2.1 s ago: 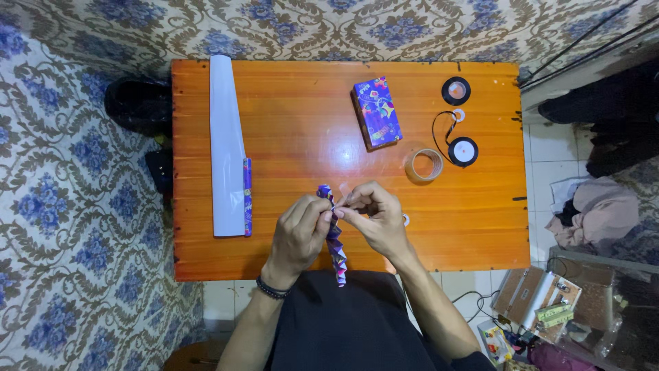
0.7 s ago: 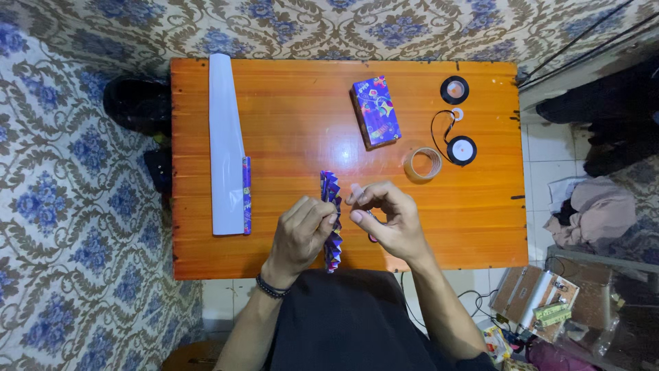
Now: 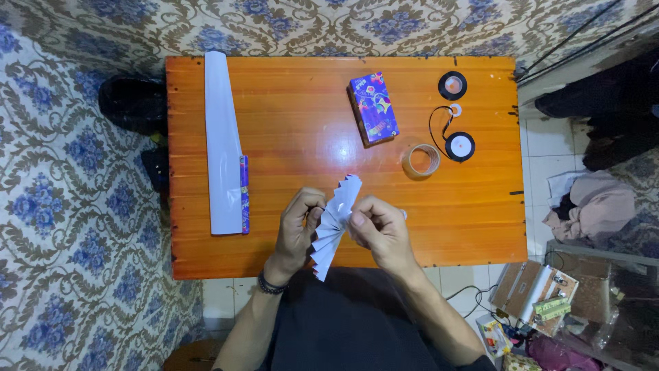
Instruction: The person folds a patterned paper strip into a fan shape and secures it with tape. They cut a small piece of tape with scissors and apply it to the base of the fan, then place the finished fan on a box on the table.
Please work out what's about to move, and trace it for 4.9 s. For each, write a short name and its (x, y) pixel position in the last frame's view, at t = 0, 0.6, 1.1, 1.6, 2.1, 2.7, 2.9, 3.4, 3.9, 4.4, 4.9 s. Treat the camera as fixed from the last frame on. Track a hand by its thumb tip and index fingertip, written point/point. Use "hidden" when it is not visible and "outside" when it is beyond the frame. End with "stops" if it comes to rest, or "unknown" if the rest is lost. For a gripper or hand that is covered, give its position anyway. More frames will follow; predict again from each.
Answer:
pleated purple patterned paper fan: (335, 226) (336, 229) (335, 217) (333, 216) (331, 215) (329, 213) (330, 214) (332, 207) (332, 206) (334, 206) (336, 201)
left hand: (322, 208)/(324, 209) (327, 213)/(328, 212) (346, 217)/(335, 212) (350, 223)/(340, 214) (337, 217)/(333, 206) (334, 228)/(329, 217) (331, 227)/(328, 218) (340, 224)/(336, 216) (298, 199)/(296, 189) (310, 214)/(307, 190) (311, 209)/(305, 184)
right hand: (357, 215)/(356, 225) (348, 221)/(350, 228) (352, 219)/(365, 206) (351, 225)/(359, 206) (359, 221)/(360, 201) (362, 226)/(363, 202) (361, 226)/(364, 204) (359, 228)/(359, 208) (369, 216)/(375, 197) (370, 214)/(378, 199) (372, 209)/(381, 195)

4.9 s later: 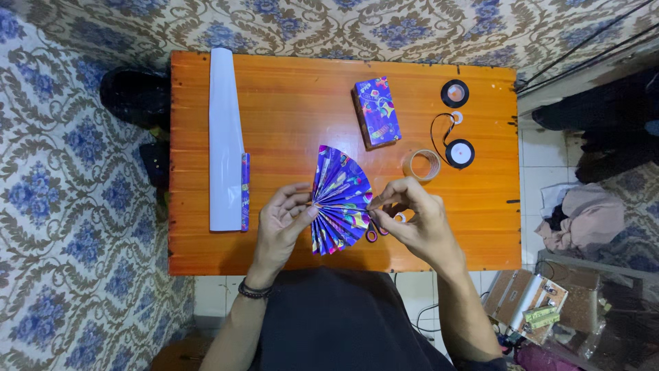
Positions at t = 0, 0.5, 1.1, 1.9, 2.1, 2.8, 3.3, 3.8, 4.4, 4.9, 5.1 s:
pleated purple patterned paper fan: (340, 202) (339, 197) (338, 199) (337, 195) (334, 198) (329, 204) (331, 208) (329, 206) (345, 230) (345, 241) (346, 240)
left hand: (314, 209)/(309, 184) (312, 198)/(323, 186) (316, 205)/(317, 185) (318, 201)/(302, 174) (322, 206)/(306, 182) (344, 214)/(341, 206) (346, 212)/(342, 205) (344, 211)/(343, 204) (342, 217)/(340, 218) (341, 222)/(346, 227) (339, 223)/(346, 226)
right hand: (375, 211)/(385, 197) (373, 203)/(383, 193) (372, 207)/(380, 197) (368, 202)/(376, 190) (364, 204)/(371, 192) (360, 214)/(364, 202) (363, 214)/(368, 201) (357, 219)/(360, 219) (367, 235)/(373, 236) (351, 237)/(356, 236) (353, 235)/(360, 236)

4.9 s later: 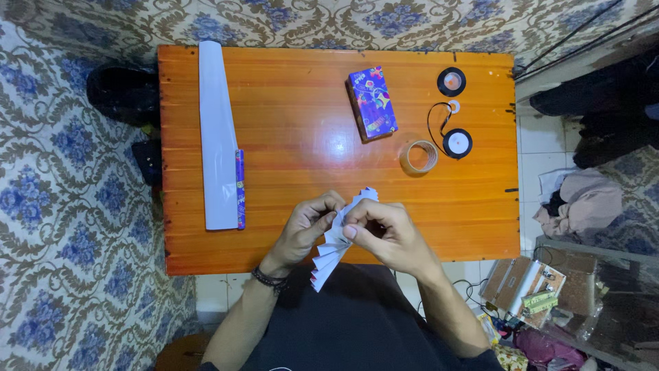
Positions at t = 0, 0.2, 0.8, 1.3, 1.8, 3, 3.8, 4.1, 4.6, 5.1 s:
pleated purple patterned paper fan: (341, 236) (341, 235) (340, 236) (339, 245) (335, 254) (339, 221) (340, 217) (336, 217) (335, 217) (345, 219)
left hand: (336, 217)/(341, 221) (334, 218)/(341, 220) (336, 217)/(342, 220) (338, 222)/(340, 223) (335, 228)/(338, 227) (335, 234)/(331, 227) (332, 240)/(326, 229) (335, 238)/(328, 227) (339, 242)/(330, 230) (340, 244)/(331, 235)
right hand: (346, 231)/(351, 230) (348, 229)/(356, 230) (343, 227)/(354, 230) (343, 227)/(358, 228) (342, 234)/(358, 229) (345, 240)/(358, 217) (343, 243)/(365, 200) (342, 244)/(355, 232) (344, 246)/(348, 230) (342, 247)/(346, 231)

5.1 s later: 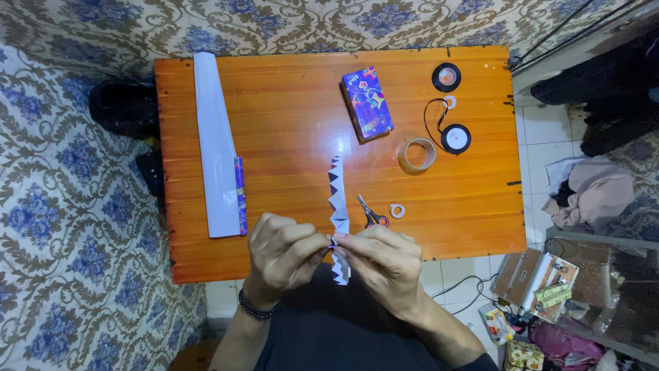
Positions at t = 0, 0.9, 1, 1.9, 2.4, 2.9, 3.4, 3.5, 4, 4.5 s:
pleated purple patterned paper fan: (339, 221) (328, 240) (325, 239) (319, 224) (301, 191) (309, 178) (272, 148) (274, 145) (279, 148) (345, 99)
left hand: (335, 246)/(325, 238) (331, 253)/(322, 245) (329, 253)/(322, 245) (335, 248)/(329, 230) (321, 195)/(317, 186) (294, 183)/(291, 167) (317, 188)/(322, 184) (312, 186)/(314, 181) (311, 188)/(317, 183) (328, 139)/(330, 136)
right hand: (337, 249)/(340, 233) (339, 256)/(334, 242) (338, 254)/(335, 240) (344, 242)/(343, 232) (333, 209)/(328, 191) (361, 182)/(357, 174) (363, 175)/(358, 162) (354, 181)/(365, 165) (331, 194)/(334, 189) (362, 169)/(361, 167)

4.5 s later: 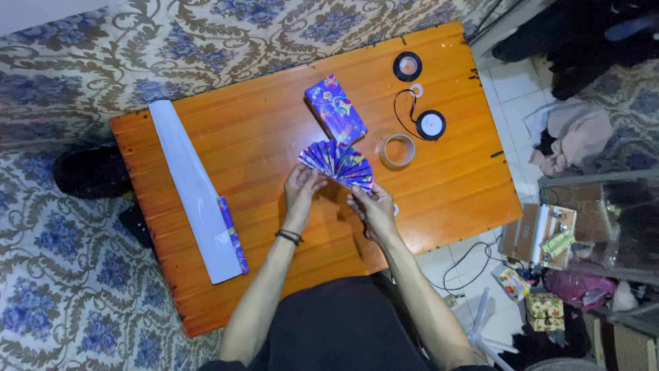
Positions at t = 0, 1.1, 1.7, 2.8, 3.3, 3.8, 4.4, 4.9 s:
pleated purple patterned paper fan: (337, 165) (377, 64) (368, 105) (370, 143) stops
box wrapped in purple patterned paper: (336, 110) (340, 109) (345, 143) (367, 166) stops
small tape roll with white core: (393, 209) (393, 209) (393, 209) (393, 209) (393, 209) (367, 192) (361, 201) (351, 204)
left hand: (315, 168)/(316, 164) (309, 102)/(308, 90) (321, 166)/(309, 152) (324, 189)/(319, 177) (352, 212)/(352, 205) (359, 210)/(359, 197) (372, 211)/(367, 204) (358, 210)/(360, 208)
right hand: (356, 188)/(354, 186) (363, 136)/(364, 130) (364, 138)/(368, 127) (392, 170)/(395, 161) (398, 199)/(401, 191) (374, 207)/(382, 182) (368, 213)/(371, 195) (363, 217)/(363, 200)

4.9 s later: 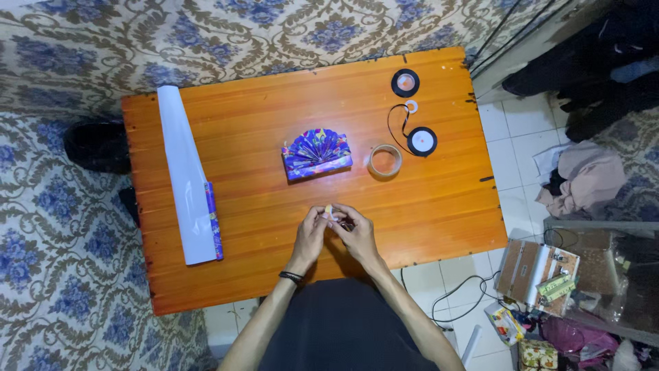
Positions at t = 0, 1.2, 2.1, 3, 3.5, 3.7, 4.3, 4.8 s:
left hand: (326, 214)/(329, 214) (327, 218)/(333, 216) (323, 216)/(326, 204) (331, 220)/(330, 201) (324, 216)/(327, 206) (323, 216)/(329, 211) (322, 218)/(322, 202) (316, 217)/(326, 208)

